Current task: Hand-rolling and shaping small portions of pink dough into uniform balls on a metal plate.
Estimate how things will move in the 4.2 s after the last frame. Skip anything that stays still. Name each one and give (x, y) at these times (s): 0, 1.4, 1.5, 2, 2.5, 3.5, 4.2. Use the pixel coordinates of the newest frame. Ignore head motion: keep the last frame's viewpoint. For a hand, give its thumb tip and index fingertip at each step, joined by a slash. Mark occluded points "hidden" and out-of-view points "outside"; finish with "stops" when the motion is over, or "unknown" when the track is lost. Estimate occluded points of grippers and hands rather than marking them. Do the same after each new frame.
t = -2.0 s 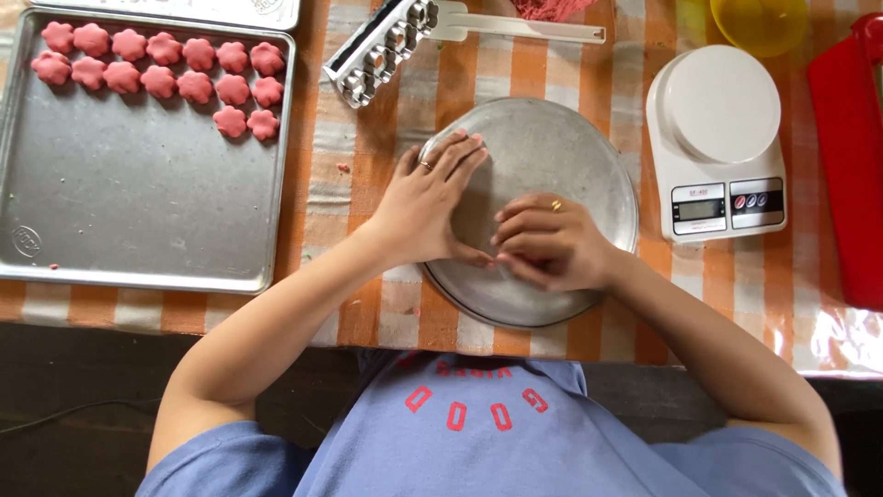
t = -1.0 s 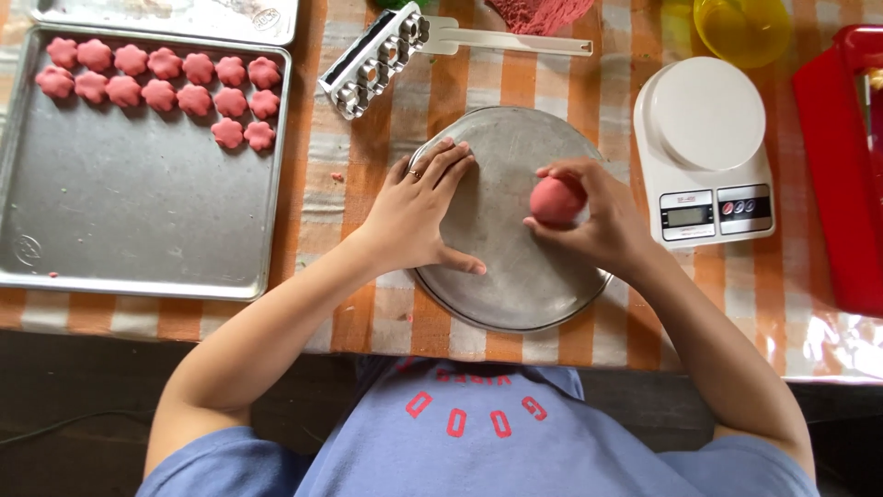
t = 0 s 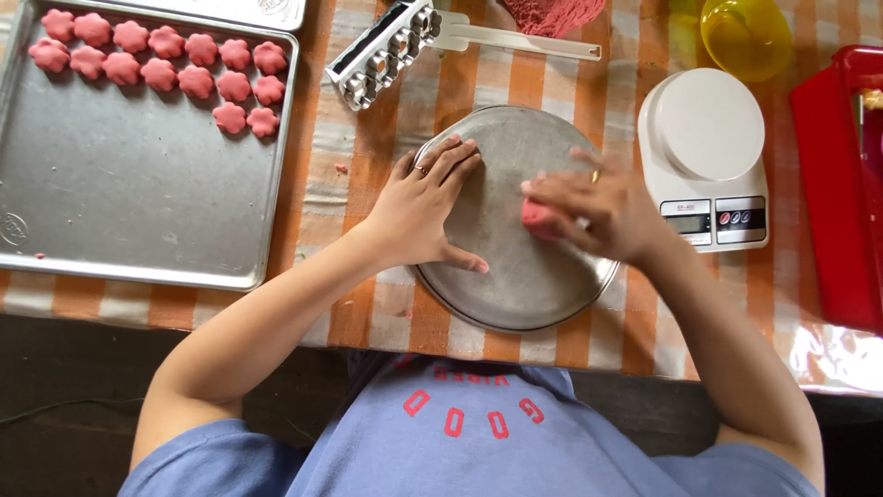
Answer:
pink dough ball: (544, 217) (562, 190) (552, 173) (558, 223) (507, 226) (512, 213) (503, 223)
left hand: (486, 277)/(474, 160) (485, 278)/(475, 160) (487, 277)/(478, 160) (482, 278)/(476, 160) (481, 281)/(474, 165) (495, 273)/(489, 167) (501, 251)/(500, 192)
right hand: (538, 219)/(527, 197) (573, 161)/(559, 146) (558, 126)/(537, 102) (549, 254)/(551, 210) (466, 237)/(459, 187) (494, 249)/(512, 178) (527, 210)/(524, 210)

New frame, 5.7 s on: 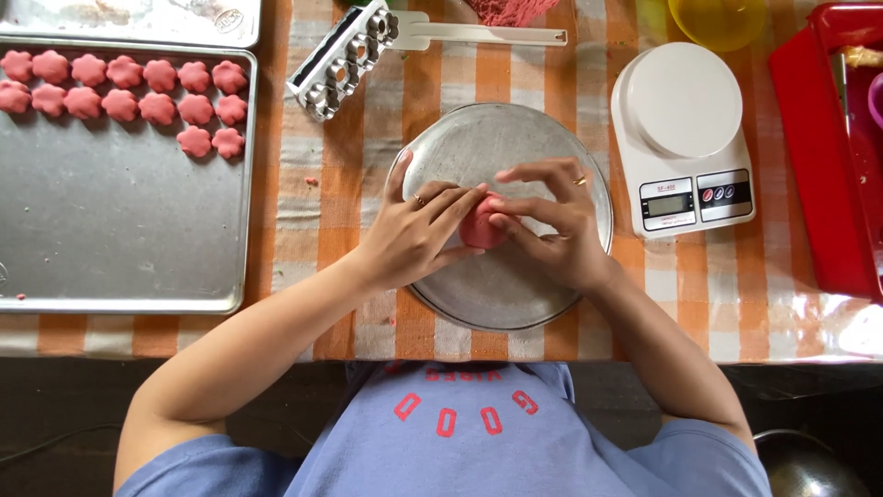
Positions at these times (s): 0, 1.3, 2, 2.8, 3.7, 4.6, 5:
pink dough ball: (484, 222) (491, 223) (487, 242) (483, 228) (494, 224) (511, 209) (511, 210)
left hand: (486, 248)/(482, 190) (471, 245)/(472, 176) (488, 268)/(486, 207) (479, 249)/(488, 196) (498, 258)/(498, 191) (522, 238)/(521, 184) (519, 238)/(520, 182)
right hand: (489, 216)/(491, 206) (486, 257)/(481, 187) (480, 239)/(485, 227) (494, 226)/(492, 219) (497, 218)/(506, 215) (504, 212)/(515, 203) (505, 213)/(511, 196)

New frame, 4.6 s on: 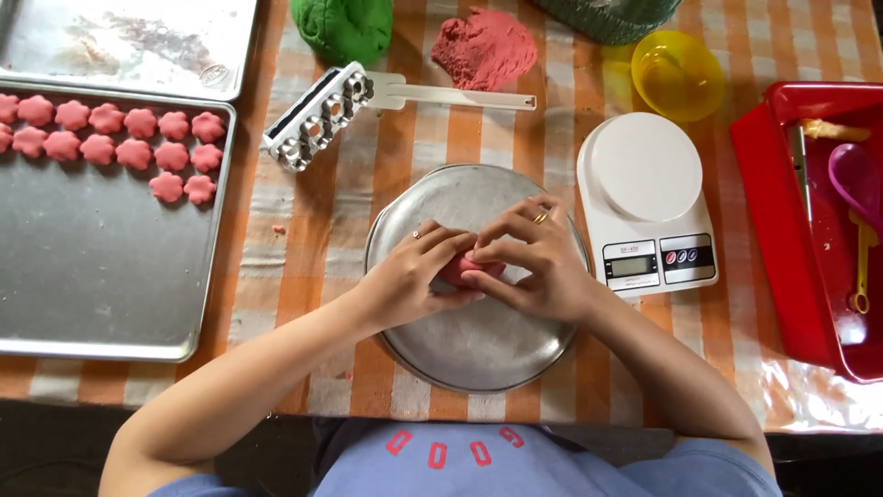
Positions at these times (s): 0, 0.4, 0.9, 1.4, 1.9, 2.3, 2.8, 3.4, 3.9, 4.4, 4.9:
pink dough ball: (470, 268) (471, 268) (473, 270) (446, 255) (454, 247) (452, 261) stops
left hand: (483, 296)/(482, 244) (480, 295)/(482, 241) (487, 302)/(482, 233) (466, 278)/(446, 217) (476, 290)/(465, 215) (471, 290)/(468, 230) (473, 288)/(475, 230) (469, 284)/(472, 235) (473, 290)/(464, 233) stops
right hand: (462, 272)/(473, 263) (463, 272)/(469, 256) (495, 259)/(480, 237) (500, 260)/(480, 234) (469, 260)/(473, 240) (462, 276)/(467, 252) (459, 264)/(465, 257) (515, 236)/(483, 228) (482, 246)/(477, 247) (470, 260)/(468, 244) (469, 262)/(473, 258)

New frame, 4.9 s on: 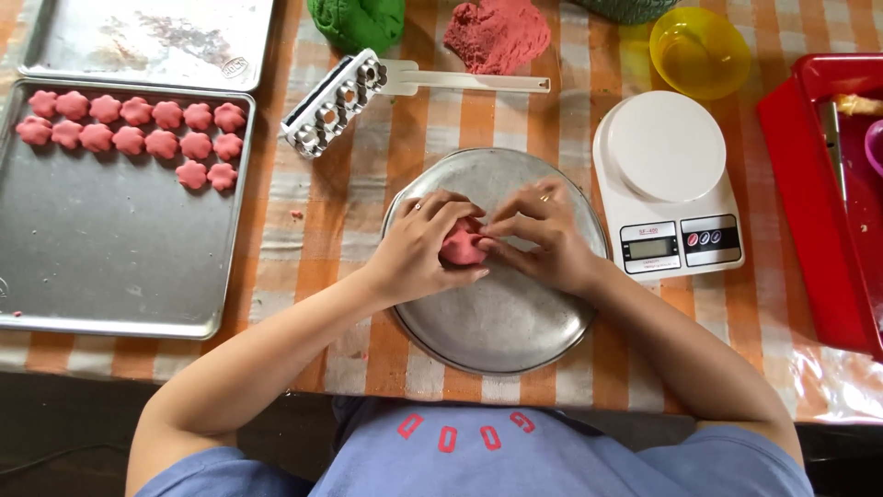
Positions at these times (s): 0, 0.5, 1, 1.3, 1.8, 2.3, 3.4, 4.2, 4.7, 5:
pink dough ball: (464, 243) (463, 242) (466, 241) (466, 241) (461, 241) (465, 241) (459, 239) (463, 236) (467, 262) (504, 260)
left hand: (483, 274)/(477, 215) (479, 274)/(476, 215) (479, 272)/(474, 213) (480, 272)/(475, 214) (476, 273)/(470, 215) (479, 270)/(476, 215) (480, 257)/(466, 225) (490, 273)/(476, 209) (471, 303)/(480, 215) (486, 292)/(489, 228)
right hand: (480, 240)/(483, 236) (485, 245)/(487, 240) (482, 229)/(481, 230) (485, 231)/(480, 226) (468, 240)/(466, 242) (489, 229)/(484, 214) (482, 235)/(483, 237) (484, 244)/(486, 204) (466, 289)/(457, 237) (486, 276)/(486, 239)

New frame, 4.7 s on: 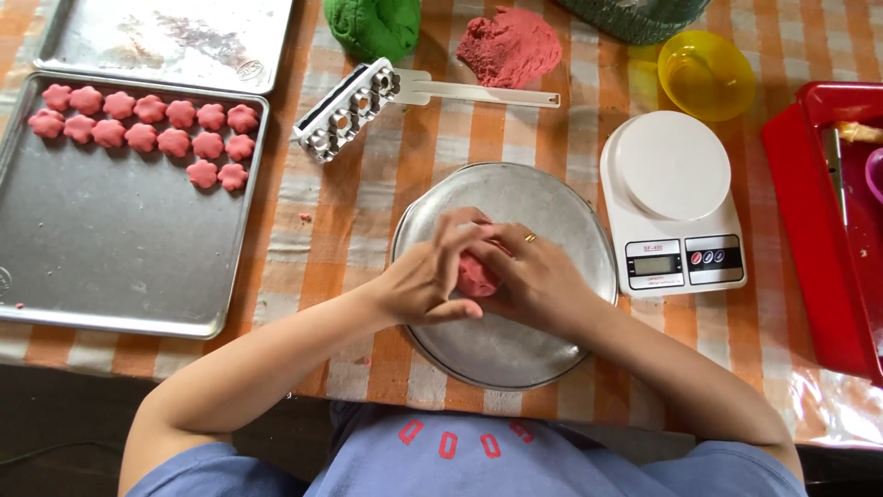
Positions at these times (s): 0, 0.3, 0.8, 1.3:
pink dough ball: (476, 273) (512, 272) (505, 268) hidden
left hand: (479, 313)/(492, 227) (494, 303)/(500, 240) (446, 267)/(459, 232) (459, 266)/(466, 237)
right hand: (473, 300)/(467, 248) (494, 287)/(495, 251) (483, 306)/(497, 259) (496, 298)/(489, 271)

